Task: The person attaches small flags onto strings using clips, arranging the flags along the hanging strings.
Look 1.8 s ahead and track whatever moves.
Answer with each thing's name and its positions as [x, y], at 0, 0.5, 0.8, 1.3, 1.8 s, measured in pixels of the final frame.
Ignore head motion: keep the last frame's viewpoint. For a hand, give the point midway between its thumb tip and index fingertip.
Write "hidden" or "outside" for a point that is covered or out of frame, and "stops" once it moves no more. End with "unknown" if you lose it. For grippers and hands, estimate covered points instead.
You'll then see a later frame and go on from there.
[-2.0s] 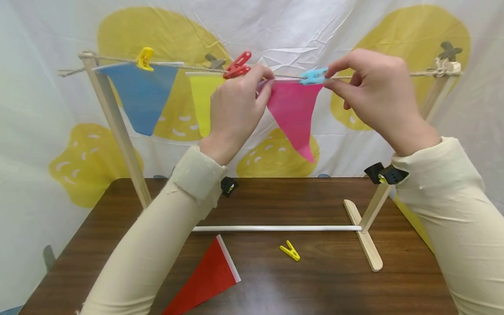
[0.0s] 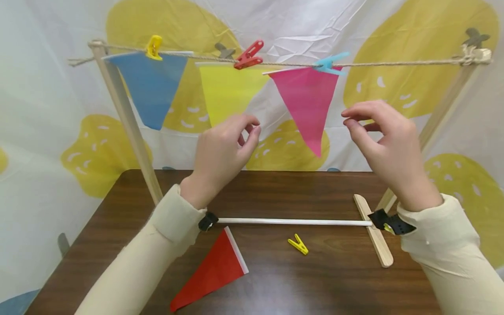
left hand: [260, 131] [249, 156] [245, 171] [239, 192] [229, 204]
right hand: [344, 121] [340, 148] [333, 161] [325, 181] [322, 190]

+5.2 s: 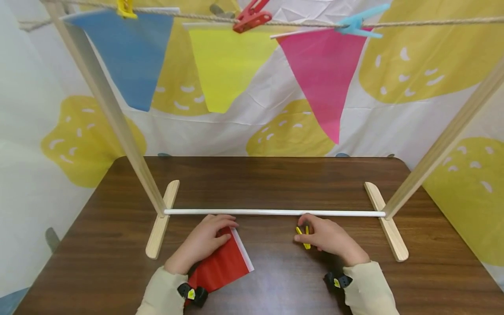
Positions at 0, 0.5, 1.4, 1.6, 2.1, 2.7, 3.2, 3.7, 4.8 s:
red triangular flag: [224, 264] [224, 268] [223, 267] [223, 265] [221, 262] [221, 244] [223, 245] [225, 245] [247, 237]
yellow clothespin: [304, 238] [304, 240] [309, 237] [312, 239] [314, 233] [313, 234] [312, 226] [313, 221] [316, 212]
left hand: [238, 226] [238, 229] [234, 230] [235, 229] [233, 225] [224, 212] stops
right hand: [296, 228] [300, 232] [308, 228] [310, 230] [310, 223] [311, 221] [314, 216] [317, 214] [322, 209]

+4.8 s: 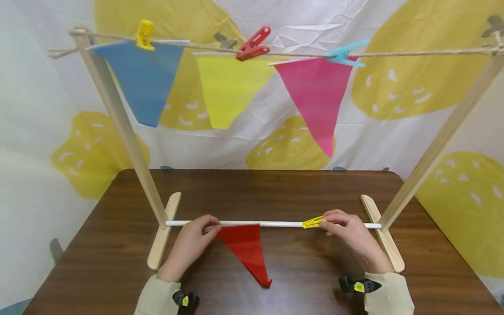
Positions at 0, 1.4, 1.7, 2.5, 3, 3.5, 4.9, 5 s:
red triangular flag: [247, 247] [283, 211] [294, 199] [325, 180] [343, 166] [359, 146] [393, 102] [392, 102]
yellow clothespin: [314, 222] [359, 194] [367, 183] [403, 151] [424, 129] [428, 105] [465, 49] [466, 47]
left hand: [226, 222] [264, 188] [274, 177] [301, 150] [316, 136] [333, 117] [352, 78] [353, 77]
right hand: [320, 219] [365, 193] [374, 186] [410, 158] [429, 135] [438, 111] [475, 60] [475, 58]

